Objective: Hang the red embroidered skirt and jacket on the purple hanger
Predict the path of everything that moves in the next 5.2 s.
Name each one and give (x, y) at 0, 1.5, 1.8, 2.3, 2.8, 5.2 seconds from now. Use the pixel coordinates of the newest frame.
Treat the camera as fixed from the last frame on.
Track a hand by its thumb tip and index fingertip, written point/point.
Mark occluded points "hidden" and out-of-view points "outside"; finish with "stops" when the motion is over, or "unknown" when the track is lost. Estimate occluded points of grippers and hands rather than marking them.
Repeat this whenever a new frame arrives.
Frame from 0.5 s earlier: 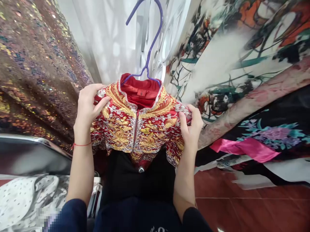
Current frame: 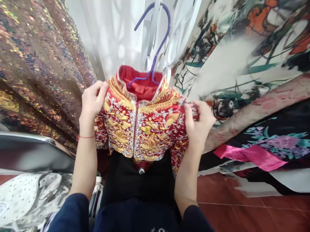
red and gold embroidered jacket: (139, 122) (143, 124) (146, 124) (151, 127) (148, 126) (146, 127)
left hand: (104, 83)/(101, 95) (98, 97)/(98, 111) (98, 100)/(99, 113) (98, 103)/(100, 117) (105, 106)/(102, 117) (116, 139)/(117, 149)
right hand: (187, 106)/(187, 107) (142, 132)/(149, 117) (150, 134)/(151, 120) (146, 120)/(143, 120) (147, 115)/(141, 123) unknown

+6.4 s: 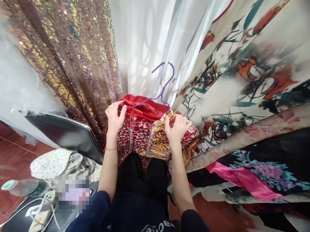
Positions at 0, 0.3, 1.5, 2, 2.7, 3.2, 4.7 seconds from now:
red and gold embroidered jacket: (165, 134) (170, 139) hidden (168, 153) (160, 159) (151, 166) (148, 158)
red embroidered skirt: (137, 131) (137, 131) (135, 135) (106, 149) stops
left hand: (126, 107)/(124, 101) (145, 120)/(143, 109) (173, 126)/(179, 116) (146, 161)/(142, 149) (137, 147)/(144, 142) (121, 145)/(128, 143) (132, 156)/(134, 146)

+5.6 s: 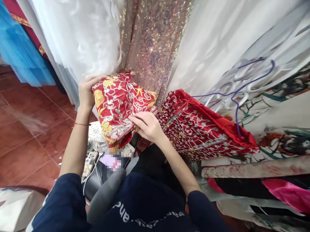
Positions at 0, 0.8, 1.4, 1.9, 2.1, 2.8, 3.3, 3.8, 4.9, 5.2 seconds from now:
red and gold embroidered jacket: (121, 106) (126, 100) (134, 99) stops
red embroidered skirt: (199, 129) (199, 129) (220, 122) (227, 127) (233, 127) (231, 129) (229, 129) (213, 131) (234, 130) (220, 128)
left hand: (107, 83)/(105, 79) (152, 112)/(150, 98) (188, 93)/(185, 98) (194, 108)/(186, 108) (193, 108)/(186, 110) (194, 110)/(187, 109) (193, 108)/(186, 108) (193, 106)/(186, 108) (180, 115)/(188, 108) (176, 114)/(188, 107)
right hand: (138, 124)/(126, 120) (133, 141)/(129, 139) (175, 131)/(173, 130) (189, 123)/(188, 123) (190, 120)/(191, 119) (201, 126)/(198, 128) (205, 126)/(199, 131) (255, 149)/(242, 154) (200, 123)/(197, 132) (240, 132)/(226, 148)

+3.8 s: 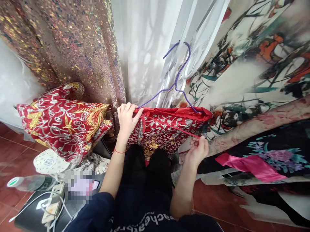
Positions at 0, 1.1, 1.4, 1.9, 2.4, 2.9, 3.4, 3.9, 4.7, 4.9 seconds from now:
left hand: (141, 109)/(138, 111) (131, 122)/(138, 111) (128, 122)/(138, 111) (143, 119)/(137, 113) (142, 115)/(141, 109) (149, 118)/(141, 116) (149, 112)/(139, 118) (147, 113)/(141, 116) (131, 104)/(123, 101) (127, 98)/(122, 93)
right hand: (203, 135)/(197, 141) (148, 126)/(149, 135) (183, 127)/(177, 145) (148, 126)/(148, 126) (139, 122)/(140, 122) (137, 122)/(137, 128) (135, 123)/(134, 129) (133, 135)/(133, 136) (203, 125)/(200, 121) (202, 127)/(200, 124)

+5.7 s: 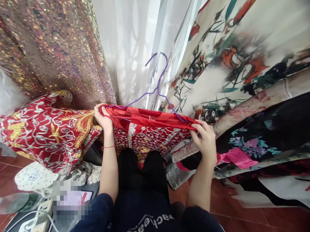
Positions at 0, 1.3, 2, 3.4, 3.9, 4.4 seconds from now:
red embroidered skirt: (150, 134) (154, 137) (155, 172) (118, 129) (122, 112) (94, 101)
left hand: (103, 108)/(105, 106) (119, 126)/(123, 116) (171, 162)/(162, 147) (103, 93)/(116, 84) (106, 65)/(110, 63) (5, 49)/outside
right hand: (191, 129)/(188, 126) (191, 137)/(193, 139) (185, 156)/(187, 161) (128, 156)/(133, 135) (104, 145)/(115, 136) (113, 101)/(109, 89)

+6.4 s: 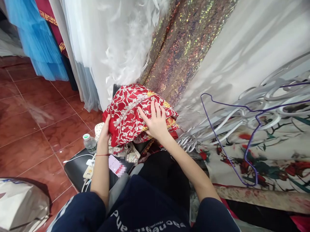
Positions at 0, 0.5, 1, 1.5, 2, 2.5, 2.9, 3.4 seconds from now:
red embroidered skirt: (136, 115) (126, 111) (172, 91) (201, 134) (201, 142) (205, 150) (211, 152) (219, 153)
right hand: (146, 126)/(138, 107) (149, 108)/(146, 98) (199, 95)/(197, 101) (217, 145)/(224, 130) (215, 159)/(211, 151) (223, 178)/(221, 179) (246, 175)/(239, 174) (270, 176)/(259, 175)

